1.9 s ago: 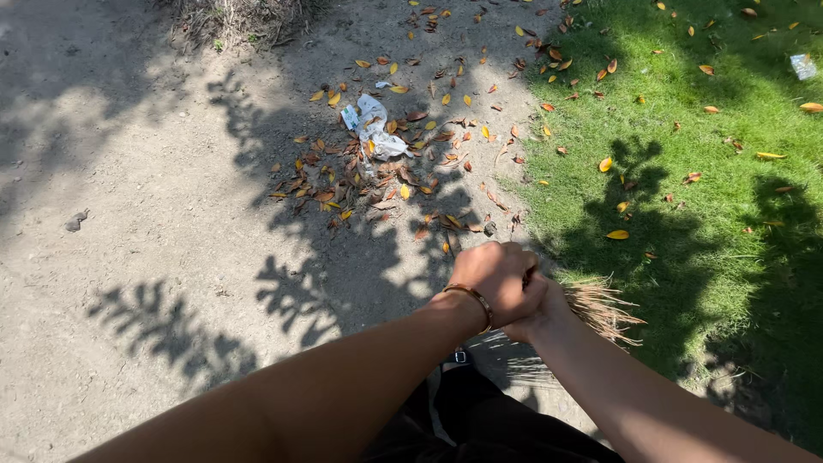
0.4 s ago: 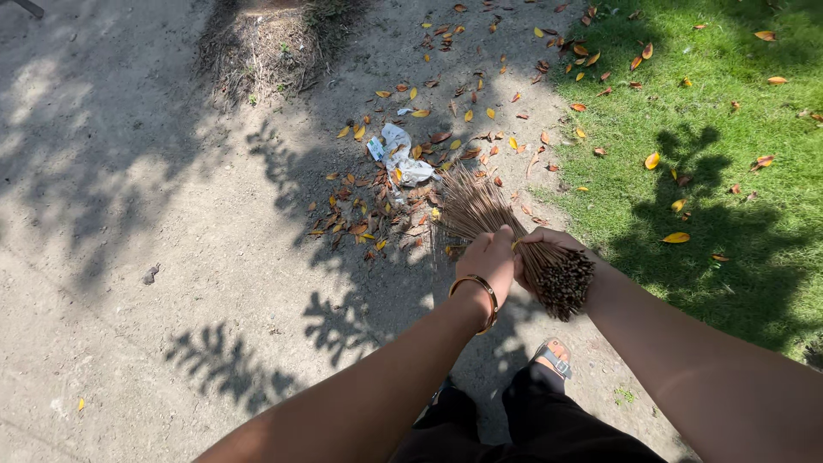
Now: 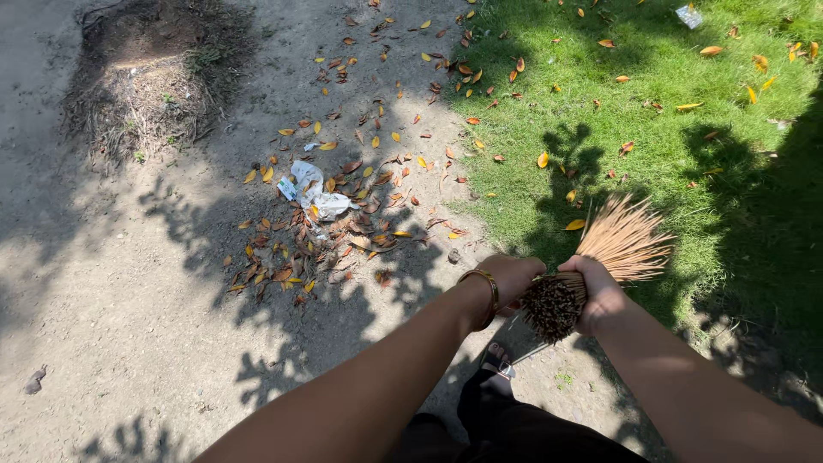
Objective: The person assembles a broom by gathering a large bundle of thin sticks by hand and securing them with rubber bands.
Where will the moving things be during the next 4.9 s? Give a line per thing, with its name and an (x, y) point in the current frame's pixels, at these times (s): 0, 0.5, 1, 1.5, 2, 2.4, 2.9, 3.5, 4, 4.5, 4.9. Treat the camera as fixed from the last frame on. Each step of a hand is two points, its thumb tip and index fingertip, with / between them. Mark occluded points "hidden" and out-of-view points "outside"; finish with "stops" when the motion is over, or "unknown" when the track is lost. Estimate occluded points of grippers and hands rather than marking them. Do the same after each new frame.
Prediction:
bundle of thin brown sticks (broom): (585, 273) (551, 260) (644, 218) (599, 153) (688, 123) (666, 121) (732, 100) (765, 55) (798, 76) (757, 4) (704, 30)
left hand: (542, 263)/(535, 284) (513, 237)/(515, 257) (570, 203)/(573, 228) (541, 144)/(546, 168) (684, 105)/(662, 126) (650, 100)/(637, 126) (707, 104)/(726, 106) (787, 34)/(792, 66) outside outside/(766, 16) (732, 13)/(724, 35)
right hand: (562, 264)/(557, 273) (542, 238)/(539, 249) (629, 205)/(621, 213) (597, 146)/(596, 153) (675, 115)/(661, 125) (664, 111)/(661, 118) (725, 88)/(714, 96) (754, 61)/(741, 73) (800, 56)/(780, 66) (748, 10)/(742, 12) (710, 12)/(707, 16)

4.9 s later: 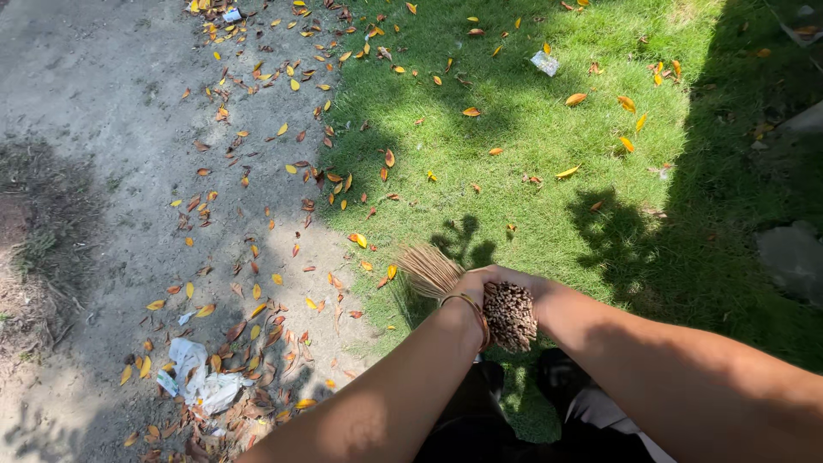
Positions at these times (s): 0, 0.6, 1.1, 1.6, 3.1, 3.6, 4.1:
bundle of thin brown sticks (broom): (473, 293) (607, 238) (774, 213) outside outside outside (811, 180)
left hand: (497, 272)/(502, 283) (612, 236)/(616, 252) (815, 245)/(793, 253) outside outside outside outside
right hand: (474, 268)/(470, 280) (582, 230)/(586, 239) (758, 230)/(746, 236) outside (820, 232)/(803, 239) outside/(810, 244) (816, 229)/(807, 236)

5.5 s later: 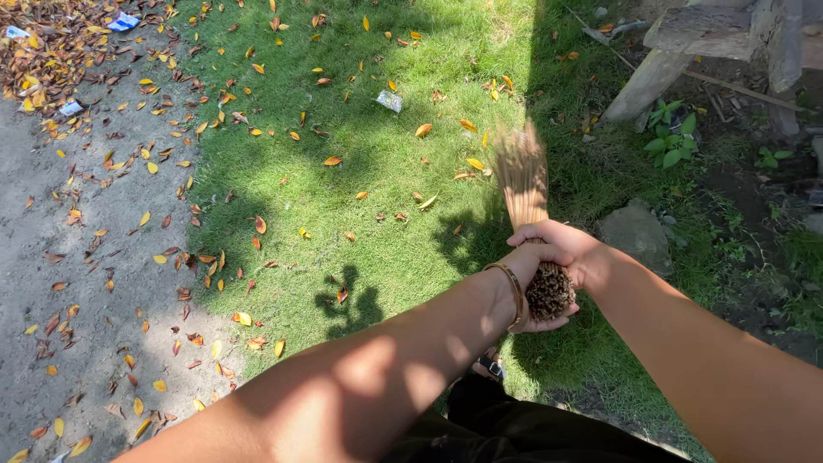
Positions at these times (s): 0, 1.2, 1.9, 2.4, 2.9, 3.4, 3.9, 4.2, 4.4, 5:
bundle of thin brown sticks (broom): (534, 229) (321, 239) (315, 193) (325, 97) (355, 58) outside outside outside stops
left hand: (569, 257)/(568, 277) (377, 229)/(389, 242) (348, 184)/(361, 205) (272, 90)/(312, 123) (280, 45)/(324, 88) outside/(338, 19) outside outside outside outside
right hand: (510, 240)/(512, 252) (327, 243)/(328, 253) (325, 191)/(324, 205) (313, 94)/(313, 109) (345, 56)/(341, 74) (375, 3)/(364, 21) outside outside outside outside

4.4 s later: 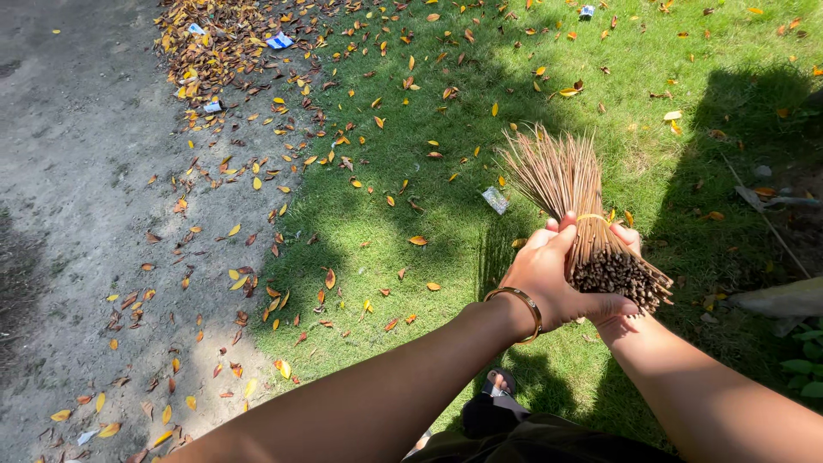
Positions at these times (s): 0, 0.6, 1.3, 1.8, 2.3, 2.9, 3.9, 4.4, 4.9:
bundle of thin brown sticks (broom): (588, 225) (586, 222) (583, 227) (562, 235) (553, 238) (551, 240) (546, 236) (572, 252) (595, 315)
left hand: (628, 320)/(581, 227) (625, 312)/(589, 242) (572, 209)/(569, 204) (555, 208)/(541, 209) (549, 212)/(537, 215) (546, 215)/(537, 225) (534, 197)/(527, 196) (583, 267)/(556, 287) (638, 304)/(625, 322)
right hand: (620, 223)/(568, 215) (611, 218)/(565, 216) (607, 224)/(571, 223) (582, 244)/(545, 250) (572, 251)/(538, 262) (572, 246)/(540, 254) (571, 242)/(535, 256) (558, 274)/(543, 277) (610, 351)/(618, 337)

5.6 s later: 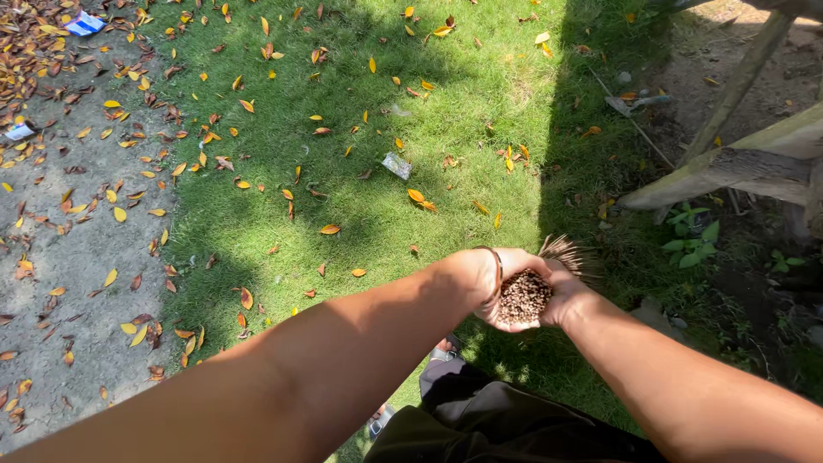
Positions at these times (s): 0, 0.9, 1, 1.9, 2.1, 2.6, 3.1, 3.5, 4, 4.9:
bundle of thin brown sticks (broom): (534, 283) (467, 218) (451, 205) (476, 208) (492, 247) (485, 212) (462, 223) (439, 241) (349, 238) (343, 169)
small silvery-white wrapper: (396, 166) (396, 160) (351, 146) (317, 154) stops
left hand: (559, 273)/(555, 292) (532, 226)/(530, 249) (526, 224)/(517, 248) (518, 240)/(529, 259) (494, 239)/(502, 259) (515, 249)/(526, 270) (512, 268)/(516, 282) (450, 235)/(462, 247) (333, 239)/(341, 262) (383, 154)/(398, 173)
right hand: (509, 260)/(505, 266) (470, 225)/(467, 240) (462, 229)/(463, 243) (477, 241)/(476, 244) (474, 232)/(472, 243) (470, 236)/(471, 242) (465, 257)/(466, 257) (418, 241)/(416, 256) (316, 238)/(311, 253) (346, 176)/(349, 189)

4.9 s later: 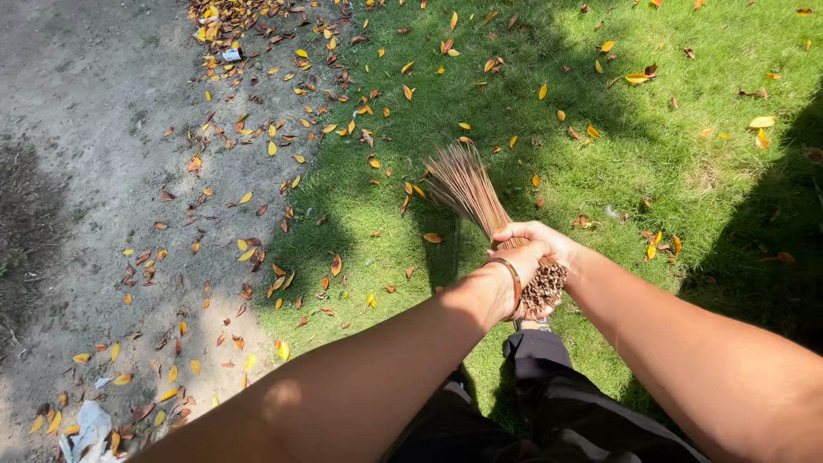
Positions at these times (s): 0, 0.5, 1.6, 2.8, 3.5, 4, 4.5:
bundle of thin brown sticks (broom): (499, 231) (617, 226) (615, 243) (441, 317) (432, 379) (426, 383) (432, 377)
left hand: (551, 238)/(557, 263) (632, 208)/(627, 232) (513, 323)/(550, 324) (456, 388)/(475, 384) (459, 417)/(475, 405) outside/(481, 439) (463, 461)/(479, 426)
right hand: (498, 237)/(494, 250) (601, 208)/(581, 224) (598, 243)/(603, 253) (438, 345)/(449, 347) (411, 332)/(427, 363) (412, 319)/(411, 328) (415, 329)/(419, 334)

